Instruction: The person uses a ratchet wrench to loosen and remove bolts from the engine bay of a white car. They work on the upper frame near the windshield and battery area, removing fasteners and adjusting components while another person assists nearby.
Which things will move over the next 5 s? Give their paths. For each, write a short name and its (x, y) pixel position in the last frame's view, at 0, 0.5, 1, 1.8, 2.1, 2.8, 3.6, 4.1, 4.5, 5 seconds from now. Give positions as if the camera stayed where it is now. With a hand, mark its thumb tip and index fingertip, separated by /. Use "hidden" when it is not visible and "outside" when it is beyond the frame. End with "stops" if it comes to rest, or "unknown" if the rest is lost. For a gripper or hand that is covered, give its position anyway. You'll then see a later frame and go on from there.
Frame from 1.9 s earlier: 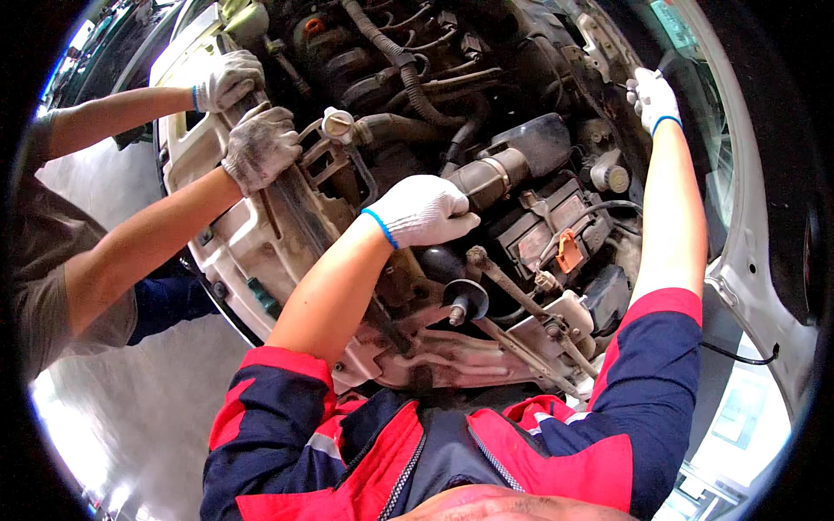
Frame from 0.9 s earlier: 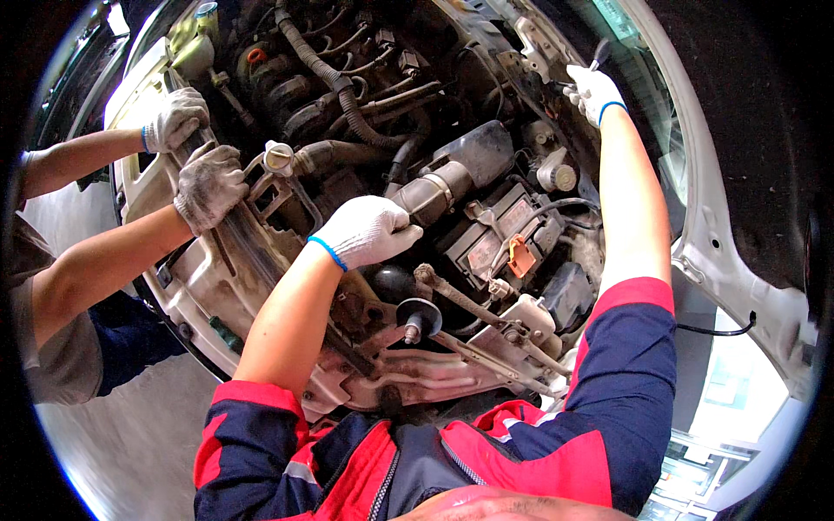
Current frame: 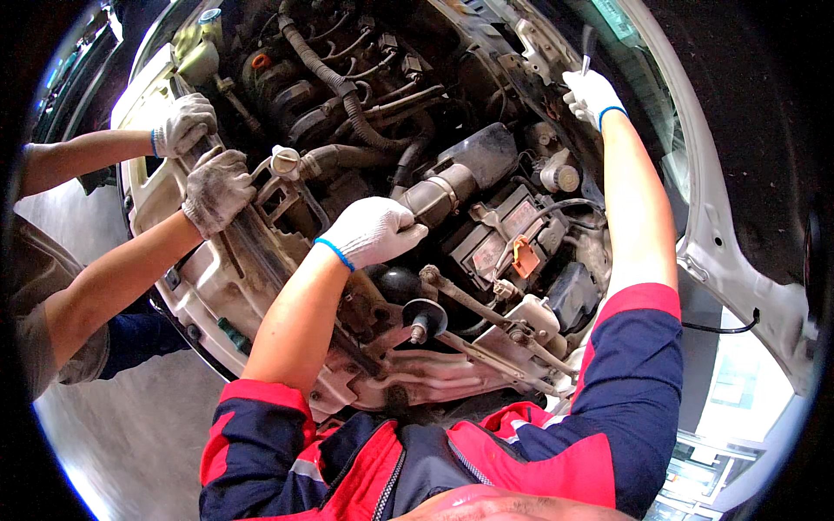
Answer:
ratchet wrench with black handle and socket extension: (585, 61) (560, 84) (556, 87) (624, 111) (414, 218) (356, 237) (361, 238) (345, 227) stops
left hand: (421, 233)/(399, 234) (419, 233)/(398, 233) (420, 232)/(398, 232) (416, 205)/(403, 216) (371, 181)/(385, 205) (344, 154)/(378, 203) (351, 155)/(379, 208) (342, 155)/(368, 179) (343, 157)/(369, 183) (346, 154)/(375, 187)
right hand: (570, 81)/(565, 81) (569, 85)/(566, 83) (570, 90)/(568, 86) (597, 113)/(594, 112) (425, 193)/(420, 182) (563, 96)/(563, 93) (544, 95)/(538, 93) (561, 91)/(555, 81) (542, 96)/(533, 95) (557, 89)/(552, 86)

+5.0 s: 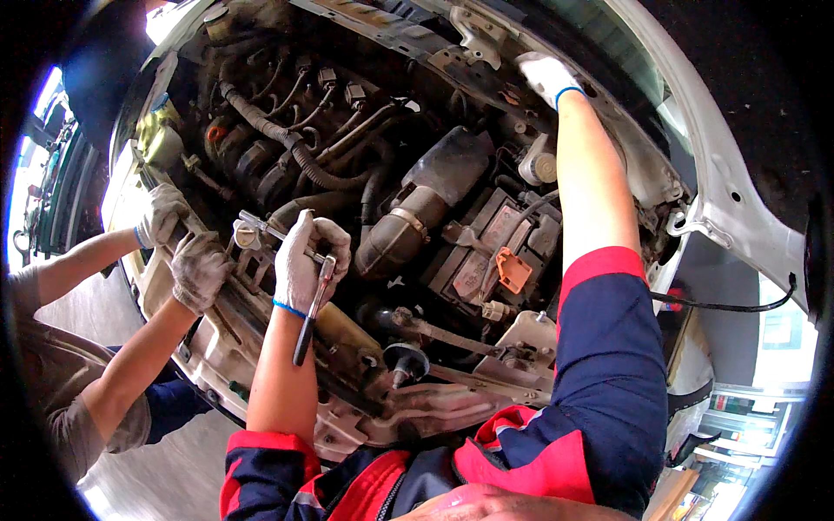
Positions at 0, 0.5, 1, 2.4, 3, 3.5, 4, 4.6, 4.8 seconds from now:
left hand: (302, 210)/(338, 235) (303, 210)/(330, 233) (303, 212)/(331, 237) (298, 211)/(326, 216) (310, 222)/(325, 216) (328, 217)/(343, 216) (330, 222)/(346, 221) stops
right hand: (521, 68)/(517, 66) (523, 99)/(511, 96) (508, 70)/(506, 67) (329, 206)/(341, 193) (353, 120)/(366, 119) (497, 34)/(517, 55) (500, 43)/(508, 62) (495, 106)/(512, 98) (522, 85)/(509, 78)

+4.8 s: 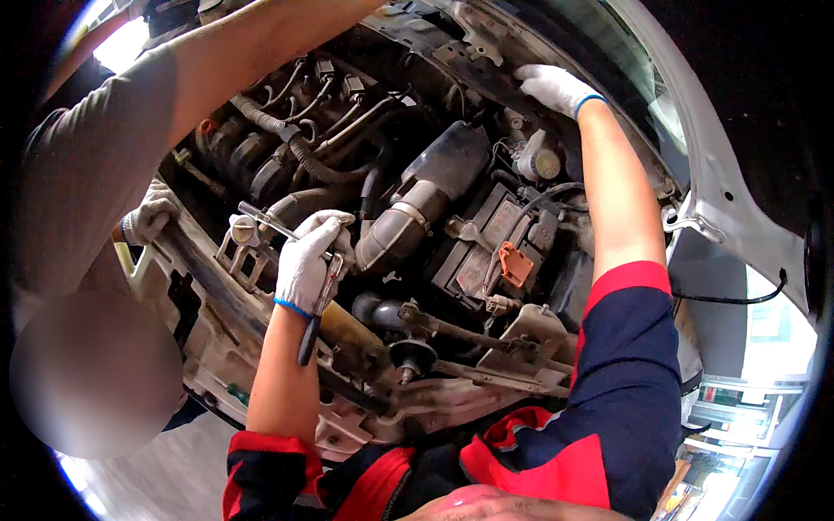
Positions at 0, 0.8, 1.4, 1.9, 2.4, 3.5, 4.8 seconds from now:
ratchet wrench with black handle and socket extension: (330, 280) (341, 283) (344, 292) (358, 298) (350, 306) (340, 304) (330, 290)
left hand: (333, 219)/(348, 218) (348, 225)/(359, 226) (355, 231)/(366, 233) (368, 241)/(383, 244) (360, 246)/(373, 249) (351, 241)/(362, 246) (343, 231)/(358, 231)
right hand: (522, 83)/(509, 75) (520, 52)/(518, 37) (523, 62)/(511, 53) (465, 19)/(468, 17) (457, 0)/(462, 4) (459, 31)/(455, 30) (499, 139)/(507, 133)

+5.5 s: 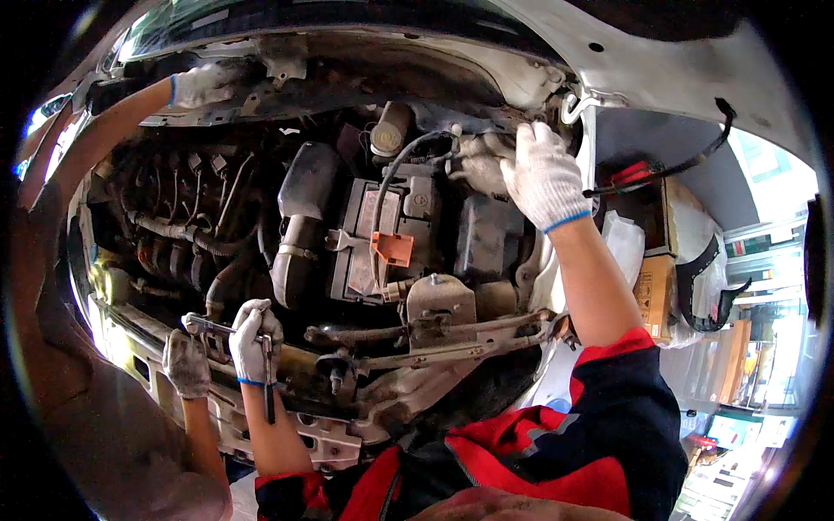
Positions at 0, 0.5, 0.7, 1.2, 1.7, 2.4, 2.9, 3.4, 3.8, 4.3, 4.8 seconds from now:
ratchet wrench with black handle and socket extension: (267, 358) (269, 356) (266, 358) (333, 326) (464, 332) (512, 78) (517, 76) (514, 65) (504, 81) (477, 63) (476, 58)
left hand: (256, 309)/(265, 302) (259, 308)/(266, 301) (258, 312)/(265, 306) (325, 243)/(349, 243) (459, 226)/(467, 245) (286, 242)/(300, 280) (268, 252)/(288, 287) (265, 272)/(279, 304) (269, 269)/(284, 302) (269, 271)/(284, 299) (315, 252)/(326, 257)
right hand: (509, 161)/(527, 136) (524, 129)/(530, 124) (518, 134)/(523, 127) (415, 351)/(375, 314) (489, 310)/(486, 291) (531, 93)/(534, 93) (527, 85)/(528, 84) (529, 84)/(533, 82) (498, 84)/(519, 85) (476, 74)/(498, 70) (474, 66)/(492, 61)

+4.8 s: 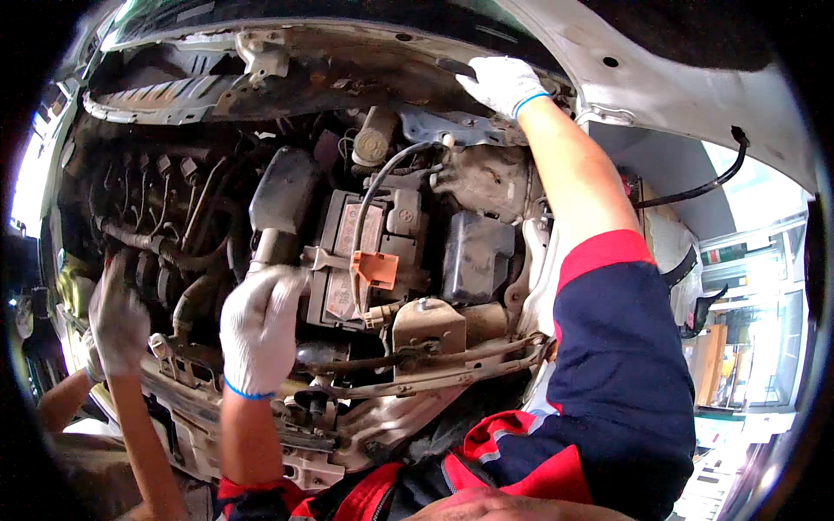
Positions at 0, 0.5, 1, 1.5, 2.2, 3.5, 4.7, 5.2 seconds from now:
ratchet wrench with black handle and socket extension: (463, 70) (487, 70) (483, 91) (483, 99) (491, 98) (471, 81) (460, 79) (505, 98)
left hand: (289, 276)/(300, 281) (466, 64)/(467, 47) (468, 86)/(442, 72) (483, 123)/(440, 123) (495, 129)/(447, 127) (454, 96)/(447, 94) (373, 72)/(383, 76) (345, 132)/(324, 148)
right hand: (461, 79)/(479, 74) (474, 78)/(487, 72) (496, 99)/(507, 95) (498, 83)/(500, 80) (499, 89)/(505, 86) (492, 86)/(500, 82) (473, 87)/(487, 89) (511, 96)/(508, 94)

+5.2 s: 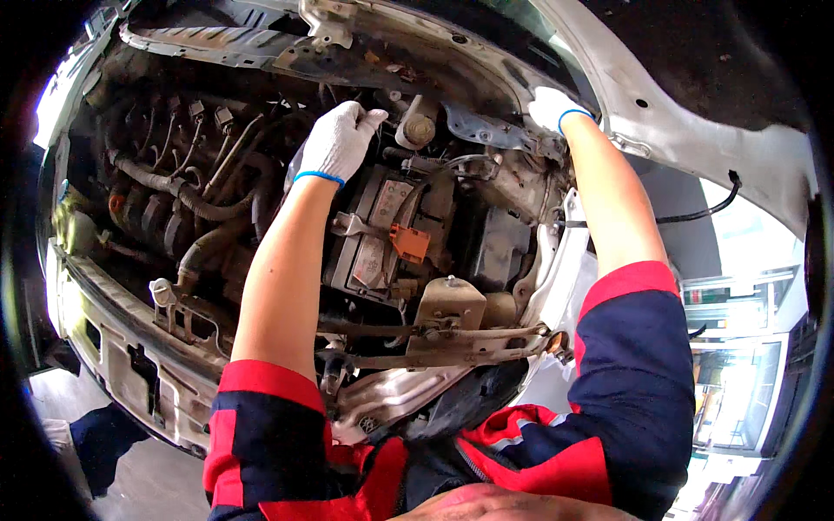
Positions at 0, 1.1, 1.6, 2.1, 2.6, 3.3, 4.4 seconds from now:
ratchet wrench with black handle and socket extension: (528, 108) (514, 118) (512, 118) (511, 109) (518, 90) (533, 105) hidden
right hand: (534, 107)/(531, 105) (526, 118)/(523, 116) (528, 114)/(526, 111) (527, 111)/(519, 96) (524, 107)/(517, 93) (531, 117)/(540, 121) (530, 99)/(529, 96)

